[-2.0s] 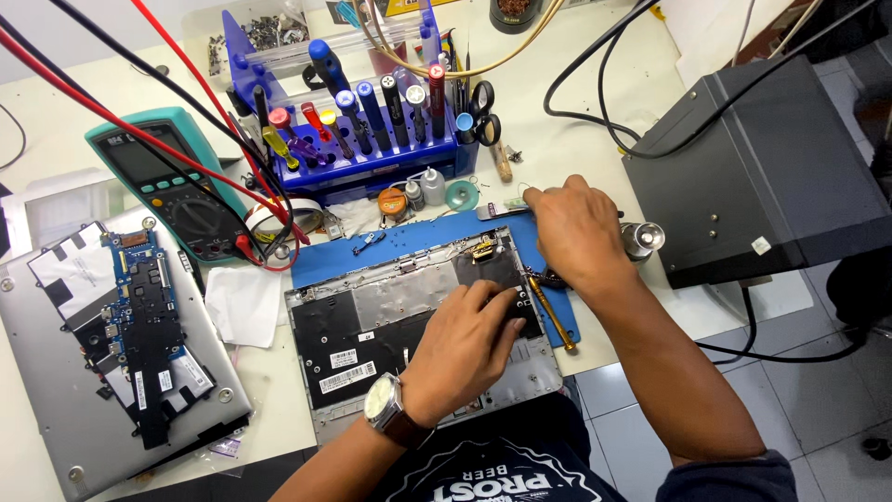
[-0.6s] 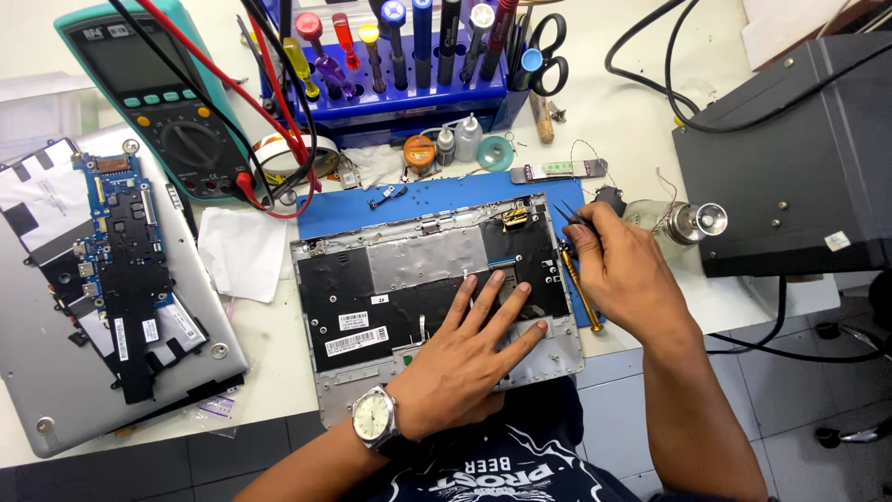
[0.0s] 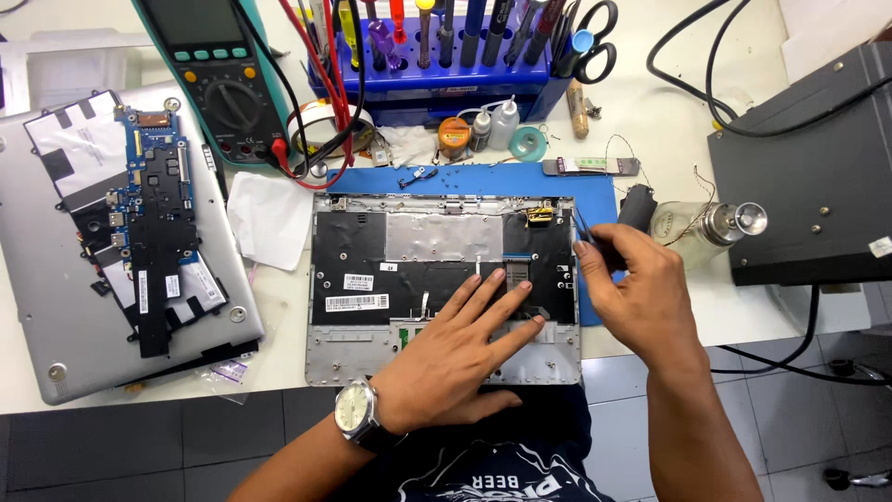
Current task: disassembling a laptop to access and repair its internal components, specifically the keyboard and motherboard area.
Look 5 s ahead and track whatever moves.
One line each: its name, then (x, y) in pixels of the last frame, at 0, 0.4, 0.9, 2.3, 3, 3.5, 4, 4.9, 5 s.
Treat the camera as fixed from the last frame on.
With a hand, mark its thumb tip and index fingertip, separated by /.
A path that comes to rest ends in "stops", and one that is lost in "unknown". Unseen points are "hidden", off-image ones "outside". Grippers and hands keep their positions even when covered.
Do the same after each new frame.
dark metal tweezers: (585, 230) (581, 263) (572, 244) (576, 251) (514, 302) (496, 286) (492, 276) (495, 270) (495, 267)
left hand: (518, 397)/(542, 321) (438, 309)/(451, 270) (411, 318)/(403, 272) (474, 305)/(467, 307) (463, 295)/(464, 293) (461, 297)/(465, 297) (471, 314)/(465, 313) (462, 298)/(461, 301) (463, 300)/(463, 302)
right hand: (581, 247)/(584, 238) (567, 270)/(574, 260) (568, 256)/(573, 255) (568, 258)/(579, 246) (524, 318)/(517, 292) (509, 291)/(511, 285) (508, 277)/(509, 279) (509, 277)/(514, 269) (510, 274)/(513, 266)

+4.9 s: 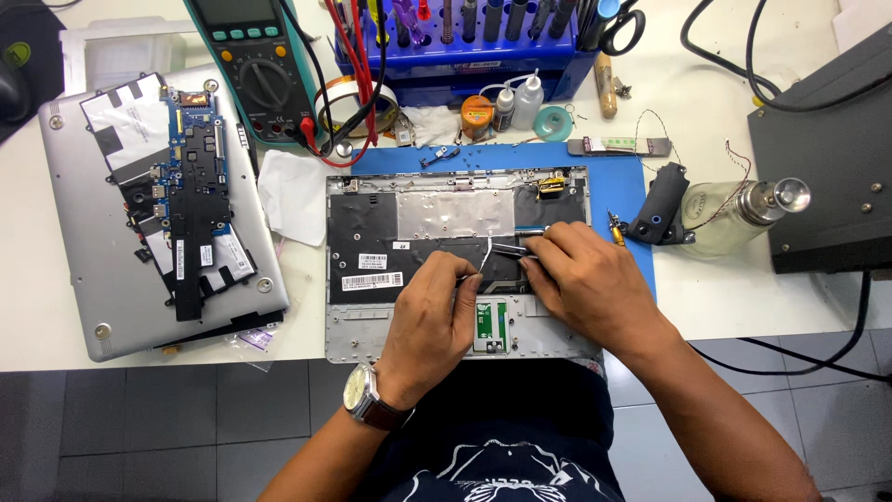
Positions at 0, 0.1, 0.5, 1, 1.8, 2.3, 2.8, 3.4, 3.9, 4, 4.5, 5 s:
dark metal tweezers: (513, 251) (512, 248) (508, 247) (529, 224) (519, 155) (519, 151) (526, 157) (551, 158) (569, 169) (564, 170) (552, 170) (542, 174)
white ribbon cable: (486, 255) (486, 255) (483, 256) (495, 239) (512, 147) (497, 153) (498, 147) (514, 148) (516, 146) (516, 146) (516, 145) hidden
left hand: (476, 274)/(476, 278) (477, 276)/(477, 280) (472, 274)/(474, 279) (468, 274)/(470, 273) (501, 319)/(495, 284) (502, 313)/(499, 274) (490, 186)/(496, 152) (487, 161)/(494, 163) (487, 148)/(490, 143) (501, 158)/(494, 143) (497, 156)/(498, 147) (487, 163)/(489, 144)
right hand: (526, 259)/(532, 251) (527, 255)/(531, 248) (523, 250)/(528, 252) (540, 231)/(546, 224) (533, 162)/(543, 173) (536, 160)/(544, 161) (532, 175)/(539, 164) (555, 175)/(560, 163) (571, 177)/(572, 166) (564, 180)/(567, 168) (552, 182)/(557, 168) (549, 187)/(557, 178)

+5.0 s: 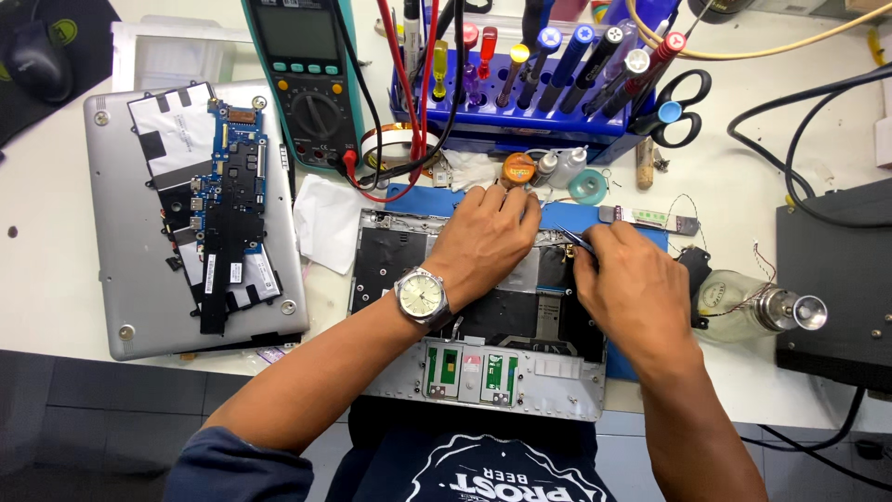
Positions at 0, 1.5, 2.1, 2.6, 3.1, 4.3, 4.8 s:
dark metal tweezers: (576, 240) (532, 282) (532, 282) (534, 287) (629, 292) (626, 287) hidden
left hand: (523, 219)/(528, 201) (518, 372)/(514, 302) (518, 374)/(517, 302) (519, 372)/(515, 304) (515, 353)/(510, 291) (439, 320)/(449, 282) (455, 338)/(459, 302)
right hand: (580, 255)/(589, 246) (526, 295)/(541, 271) (525, 296)/(541, 270) (526, 301)/(540, 275) (618, 306)/(632, 294) (624, 299)/(634, 277) (548, 309)/(560, 269)

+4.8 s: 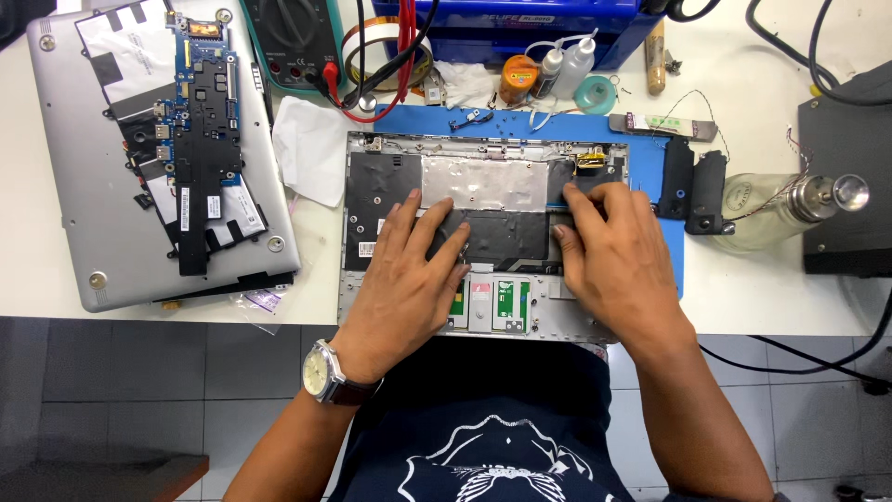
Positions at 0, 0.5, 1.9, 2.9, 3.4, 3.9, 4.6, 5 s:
silver laptop chassis with keyboard and lid: (484, 237) (484, 237) (489, 237) (486, 237) (487, 239) (488, 239) (492, 237) (475, 215)
left hand: (463, 266)/(464, 228) (474, 272)/(466, 227) (405, 243)/(364, 197) (383, 214)/(345, 171) (385, 216)/(355, 187) (390, 266)/(349, 214) (391, 325)/(342, 233) (372, 274)/(320, 199)
right hand: (560, 231)/(570, 186) (562, 231)/(570, 222) (582, 223)/(612, 186) (451, 350)/(441, 278) (444, 352)/(446, 304) (438, 339)/(442, 305) (455, 325)/(453, 284) (440, 278)/(448, 266)

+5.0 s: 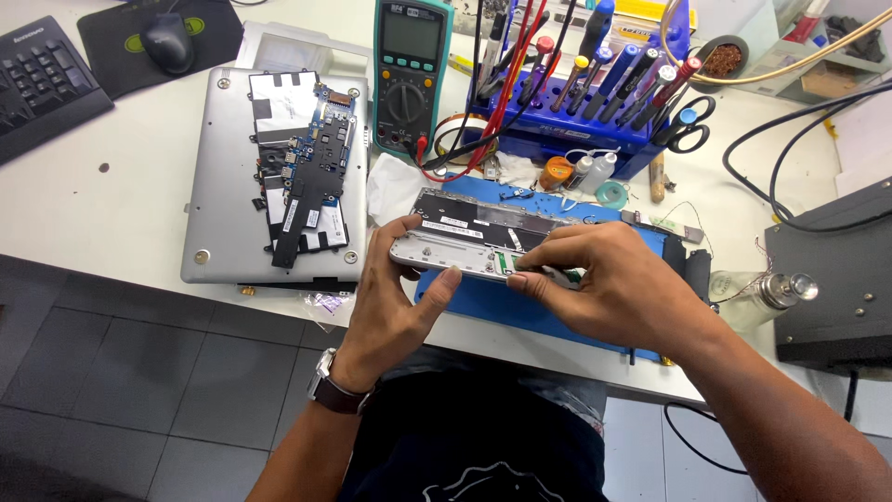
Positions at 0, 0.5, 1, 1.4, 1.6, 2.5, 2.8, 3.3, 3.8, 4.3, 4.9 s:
silver laptop chassis with keyboard and lid: (530, 251) (537, 254) (540, 263) (538, 255) (535, 246) (534, 237) (567, 215) (585, 201) (526, 300) (522, 286) (519, 261)
left hand: (453, 274)/(419, 217) (443, 287)/(392, 219) (445, 307)/(412, 250) (443, 329)/(405, 270) (439, 323)/(396, 270) (423, 285)/(335, 232) (410, 222)/(348, 152) (496, 132)/(539, 53) (575, 184)/(684, 159) (590, 196)/(699, 193) (639, 136)/(591, 108)
right hand: (510, 281)/(512, 278) (507, 287)/(512, 273) (525, 240)/(548, 253) (547, 179)/(566, 189) (545, 168)/(566, 179) (626, 191)/(639, 197) (718, 172)/(729, 169) (618, 322)/(627, 316) (624, 337)/(670, 304) (536, 352)/(539, 288) (526, 357)/(521, 296)

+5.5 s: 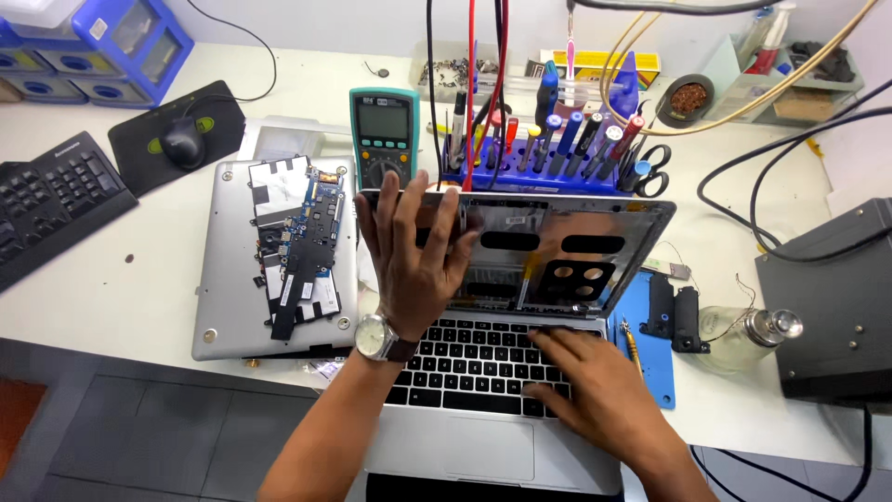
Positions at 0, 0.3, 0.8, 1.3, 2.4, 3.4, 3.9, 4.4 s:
silver laptop chassis with keyboard and lid: (495, 321) (510, 316) (506, 306) (513, 317) (524, 339) (520, 343) stops
gold precision screwdriver: (633, 350) hidden hidden hidden hidden (637, 340) (659, 325) (668, 329)
left hand: (474, 228)/(455, 190) (461, 227)/(444, 191) (466, 231)/(428, 186) (473, 242)/(417, 179) (473, 254)/(431, 205) (475, 259)/(430, 212) (485, 259)/(458, 198) (488, 260)/(457, 198)
right hand: (525, 389)/(529, 332) (577, 227)/(612, 190) (552, 234)/(598, 192) (573, 244)/(632, 191) (589, 267)/(626, 217) (625, 353)/(634, 335) (648, 338)/(656, 322) (656, 342)/(663, 324)

